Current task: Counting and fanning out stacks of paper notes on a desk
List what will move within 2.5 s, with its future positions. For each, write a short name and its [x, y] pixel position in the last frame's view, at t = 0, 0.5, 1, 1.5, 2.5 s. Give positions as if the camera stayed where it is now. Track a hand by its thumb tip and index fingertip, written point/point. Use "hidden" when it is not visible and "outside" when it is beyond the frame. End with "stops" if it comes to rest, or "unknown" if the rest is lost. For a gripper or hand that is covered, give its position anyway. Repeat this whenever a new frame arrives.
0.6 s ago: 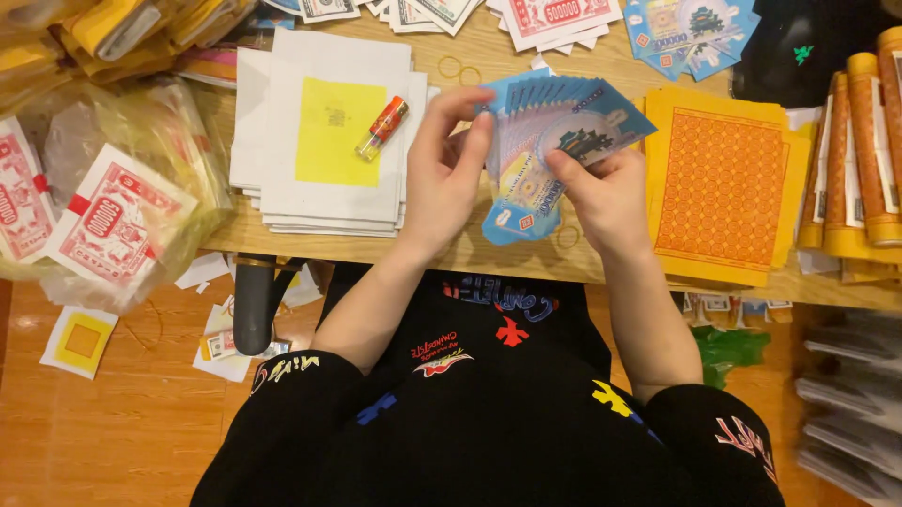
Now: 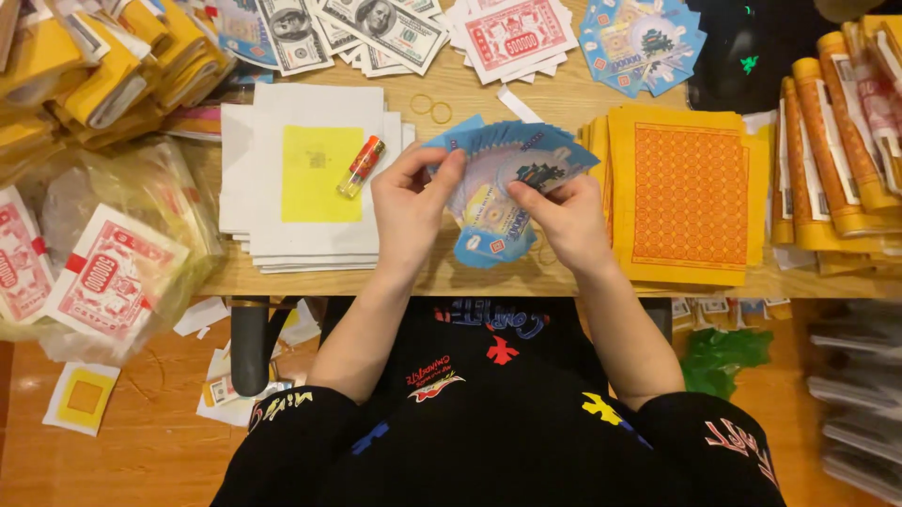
stack of blue paper notes: [507, 183] [510, 185] [510, 180] [497, 167] [452, 185]
left hand: [460, 158]/[455, 154] [462, 164]/[473, 150] [467, 161]/[463, 153] [455, 150]/[464, 130] [462, 191]/[472, 129]
right hand: [514, 191]/[518, 192] [510, 187]/[516, 191] [512, 191]/[516, 187] [514, 177]/[528, 191] [508, 172]/[516, 116]

